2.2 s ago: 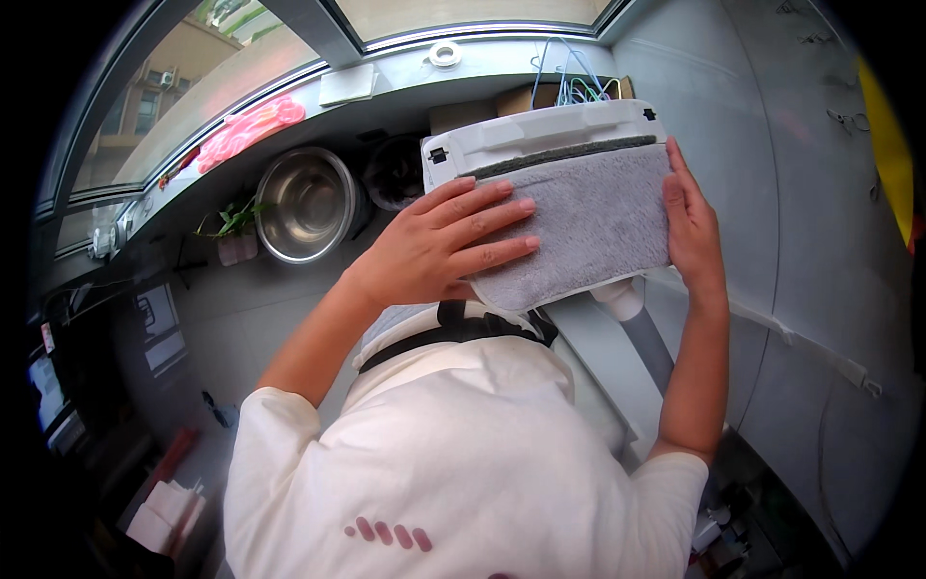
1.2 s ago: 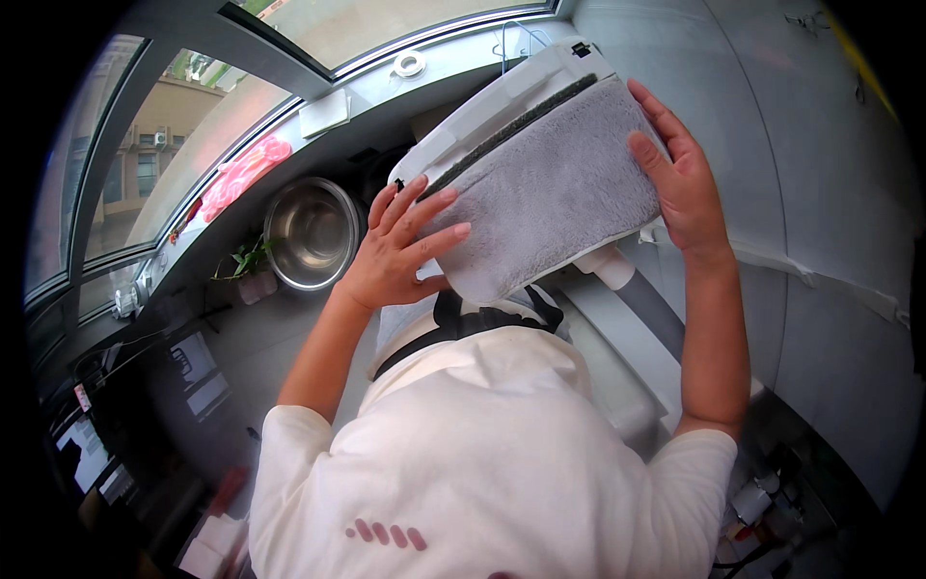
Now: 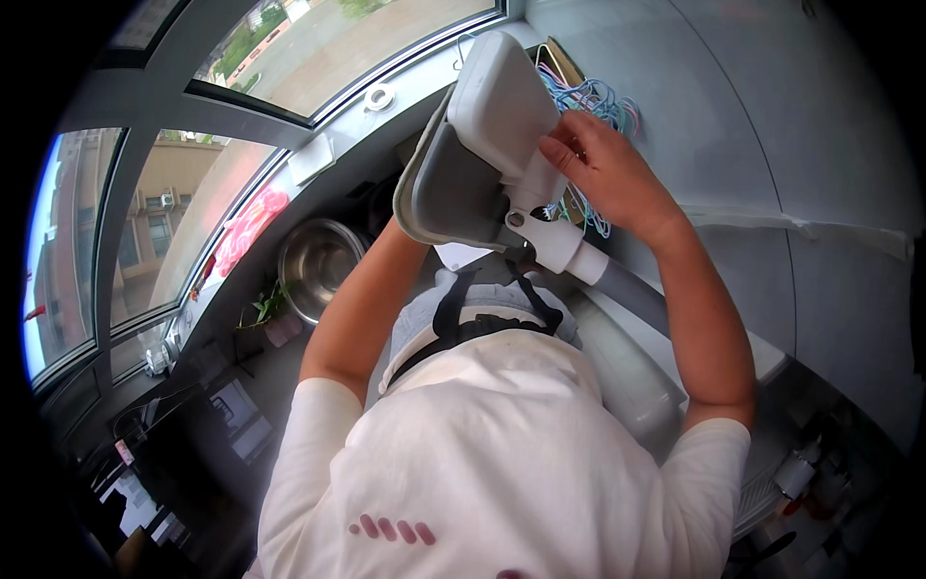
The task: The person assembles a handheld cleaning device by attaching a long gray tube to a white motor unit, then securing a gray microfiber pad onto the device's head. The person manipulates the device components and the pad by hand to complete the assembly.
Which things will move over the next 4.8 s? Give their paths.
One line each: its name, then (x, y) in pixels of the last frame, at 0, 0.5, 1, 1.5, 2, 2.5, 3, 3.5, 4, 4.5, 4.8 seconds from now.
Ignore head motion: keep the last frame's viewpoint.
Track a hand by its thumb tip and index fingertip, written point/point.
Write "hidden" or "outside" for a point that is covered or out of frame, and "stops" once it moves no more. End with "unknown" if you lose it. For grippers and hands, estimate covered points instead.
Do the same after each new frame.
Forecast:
white stick vacuum with gray tube: (572, 256) (581, 258) (594, 273) (672, 312) (674, 307) (693, 325) (686, 310) (669, 369) (677, 439) (675, 474) (671, 485)
gray microfiber pad: (407, 181) (421, 156) (425, 156) hidden hidden hidden hidden hidden hidden hidden hidden
left hand: (489, 155)/(480, 112) (508, 139)/(504, 102) (501, 148)/(501, 114) (450, 160)/(466, 138) (396, 171)/(433, 146) (463, 219)/(419, 183) (472, 185)/(444, 164) (455, 207)/(437, 189) (503, 262)/(494, 242) (518, 302)/(518, 288) (525, 325)/(528, 317)
right hand: (542, 142)/(554, 141) (609, 103)/(626, 136) (785, 206)/(769, 229) (761, 438)/(760, 425) (765, 443)/(766, 429) (806, 434)/(802, 410) (807, 421)/(801, 417) (801, 501)/(801, 488) outside/(818, 573) unknown

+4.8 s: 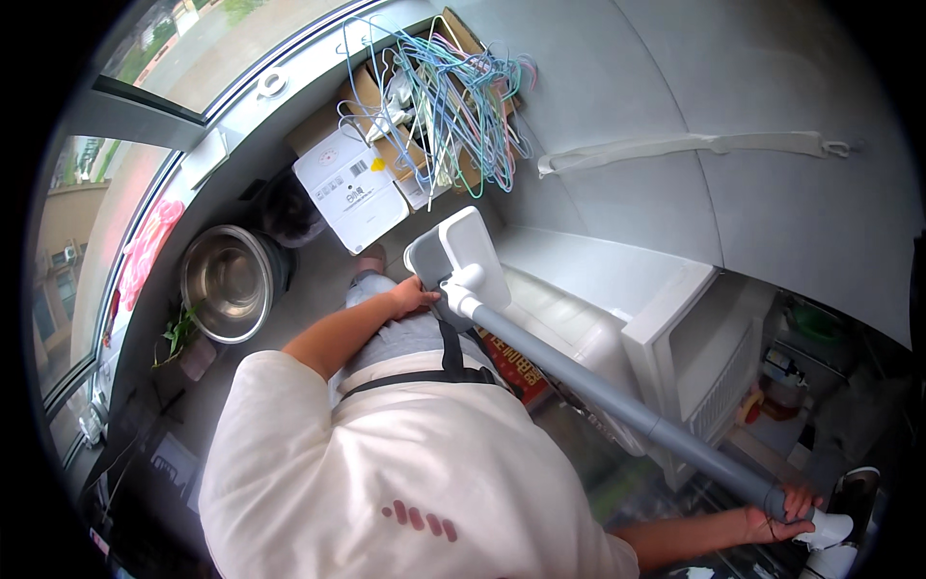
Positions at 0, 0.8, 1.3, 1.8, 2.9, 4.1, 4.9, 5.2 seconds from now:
white stick vacuum with gray tube: (637, 413) (648, 358) (674, 284) (617, 258) (576, 244) (583, 256) (603, 282) (602, 280)
left hand: (440, 295)/(441, 287) (414, 276)/(402, 261) (366, 277)/(366, 271) (347, 295)/(347, 291) (345, 289)/(345, 283) (522, 254)/(532, 210) (551, 298)/(588, 274) (550, 293)/(587, 273)
right hand: (810, 530)/(820, 502) (756, 397)/(760, 382) (652, 253)/(664, 256) (581, 223)/(583, 222) (546, 244)/(544, 232) (606, 295)/(594, 278) (613, 308)/(596, 278) (610, 305)/(597, 275)

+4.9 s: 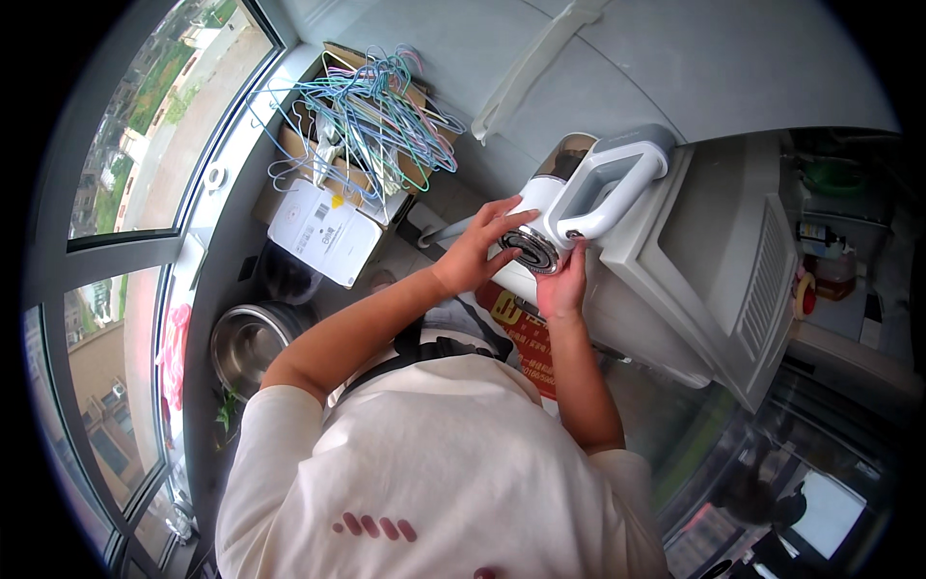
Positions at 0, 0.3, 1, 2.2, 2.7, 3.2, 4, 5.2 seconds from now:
white stick vacuum with gray tube: (547, 214) (548, 214) (541, 215) (521, 232) (536, 226) (536, 221) (549, 213) (540, 208)
left hand: (514, 254)/(535, 214) (512, 250)/(536, 213) (378, 241)/(374, 220) (448, 216)/(462, 232) (478, 210)/(507, 220) (520, 208)/(511, 199) (542, 239)/(532, 196) (474, 278)/(457, 223)
right hand: (589, 239)/(564, 216) (587, 237)/(563, 213) (586, 258)/(633, 235) (609, 212)/(615, 197) (618, 196)/(616, 190) (608, 207)/(631, 189) (542, 253)/(565, 209) (505, 286)/(499, 241)

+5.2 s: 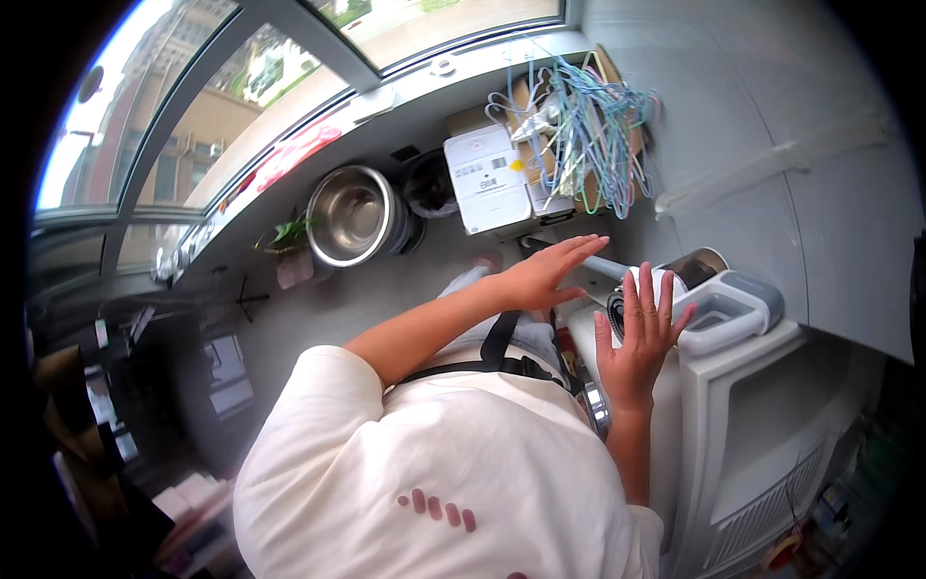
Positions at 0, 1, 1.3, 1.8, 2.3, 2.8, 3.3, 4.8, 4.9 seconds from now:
left hand: (579, 295)/(604, 242) (487, 346)/(504, 332) (476, 328)/(488, 316) (524, 460)/(534, 450) (565, 494)/(578, 492) (625, 547)/(636, 556) (679, 570)/(687, 578) (684, 547)/(713, 540) (686, 546)/(712, 539)
right hand: (602, 313)/(628, 274) (490, 394)/(512, 366) (496, 418)/(515, 394) (588, 522)/(605, 512) (603, 557)/(620, 554) (624, 570)/(644, 571) unknown

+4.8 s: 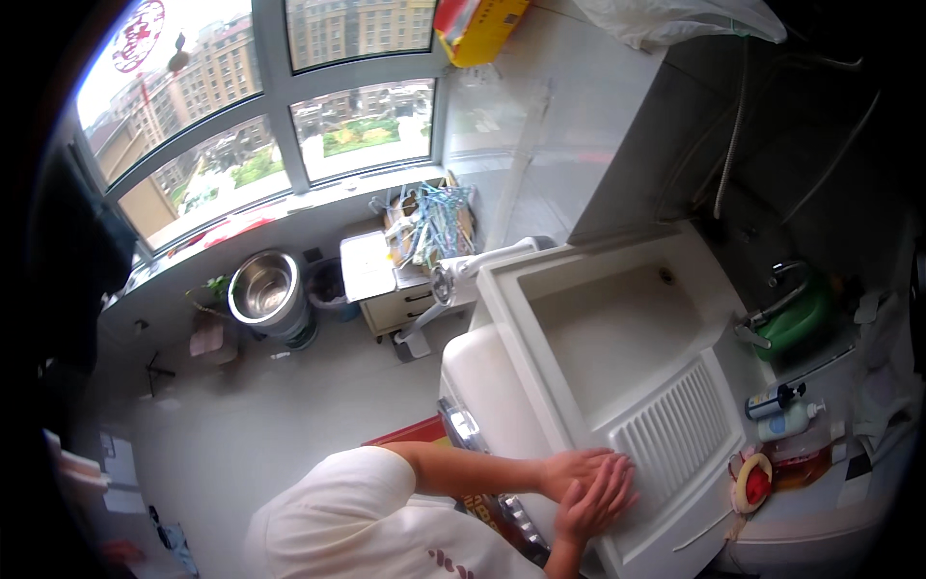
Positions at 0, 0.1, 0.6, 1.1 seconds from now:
left hand: (593, 499)/(623, 474) (594, 494)/(619, 470) (303, 369)/(246, 347) (81, 308)/(80, 276)
right hand: (579, 480)/(610, 461) (577, 478)/(606, 457) (566, 476)/(591, 460) (471, 490)/(501, 467)

